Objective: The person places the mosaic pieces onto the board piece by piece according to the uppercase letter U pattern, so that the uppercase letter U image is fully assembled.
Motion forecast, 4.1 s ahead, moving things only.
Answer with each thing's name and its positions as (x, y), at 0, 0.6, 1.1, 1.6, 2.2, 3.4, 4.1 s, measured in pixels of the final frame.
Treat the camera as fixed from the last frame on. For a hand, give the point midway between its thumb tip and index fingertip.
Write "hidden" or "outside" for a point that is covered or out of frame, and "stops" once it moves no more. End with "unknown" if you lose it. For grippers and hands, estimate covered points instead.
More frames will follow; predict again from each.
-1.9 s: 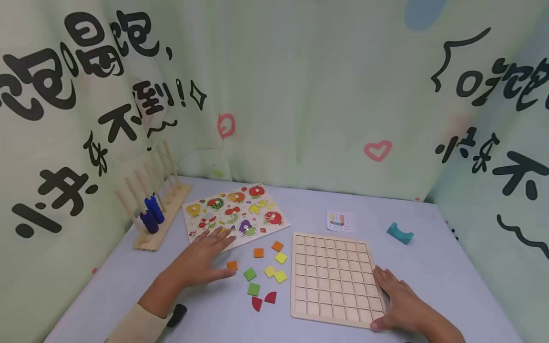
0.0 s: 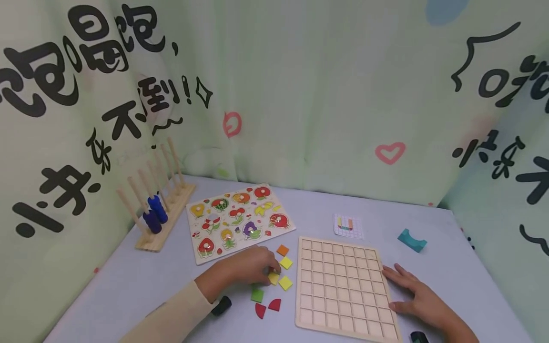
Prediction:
yellow square tile: (274, 278) (272, 276) (282, 261) (300, 255) (309, 254) (317, 254) (318, 254)
left hand: (284, 278) (282, 277) (292, 262) (309, 255) (319, 253) (325, 253) (326, 255)

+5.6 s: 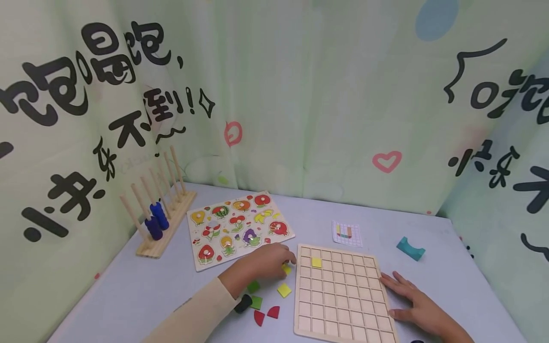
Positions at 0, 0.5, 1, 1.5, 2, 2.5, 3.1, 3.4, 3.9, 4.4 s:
yellow square tile: (287, 270) (285, 271) (284, 273) (283, 279) (281, 278) (282, 277) (286, 270) (290, 268) (300, 266) (311, 269)
left hand: (299, 269) (295, 271) (294, 273) (295, 273) (291, 277) (290, 277) (295, 271) (299, 268) (309, 266) (319, 269)

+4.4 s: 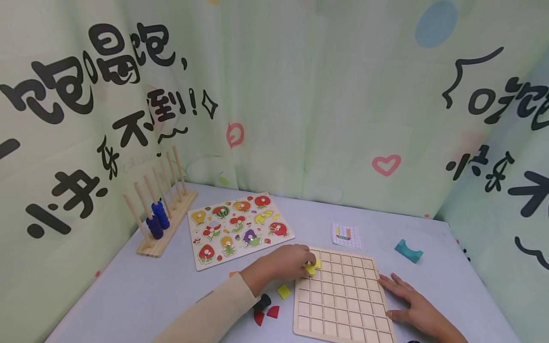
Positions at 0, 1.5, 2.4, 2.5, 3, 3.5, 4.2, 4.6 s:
left hand: (318, 270) (324, 274) (321, 272) (320, 271) (309, 279) (297, 286) (295, 293) (295, 295)

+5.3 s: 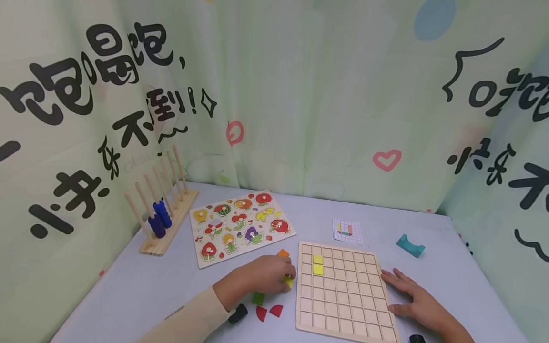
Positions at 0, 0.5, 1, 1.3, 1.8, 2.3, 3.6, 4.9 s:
yellow square tile: (289, 282) (298, 277) (309, 278) (314, 279) stops
left hand: (299, 284) (308, 280) (319, 279) (322, 281) (327, 279) (330, 280) (329, 281) (295, 296)

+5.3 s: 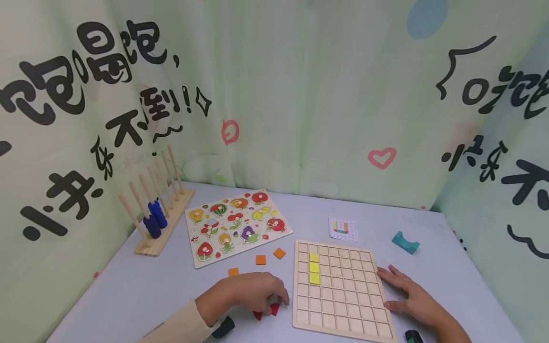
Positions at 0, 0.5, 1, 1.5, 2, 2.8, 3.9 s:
red quarter-circle tile: (274, 309) (276, 306) (276, 299) (275, 299) (278, 298) (293, 291) (315, 288)
left hand: (287, 306) (287, 308) (285, 301) (287, 304) (289, 300) (305, 294) (325, 293)

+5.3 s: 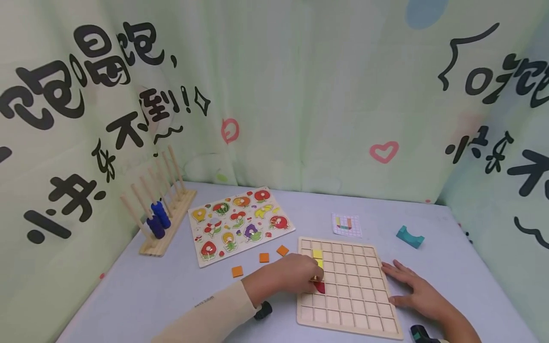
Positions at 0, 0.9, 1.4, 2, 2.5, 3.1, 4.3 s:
green square tile: (259, 298) (259, 298) (259, 298) (260, 294) (259, 294) (262, 292) (304, 280)
left hand: (323, 285) (293, 281) (281, 288) (272, 293) (270, 295) (273, 293) (312, 281)

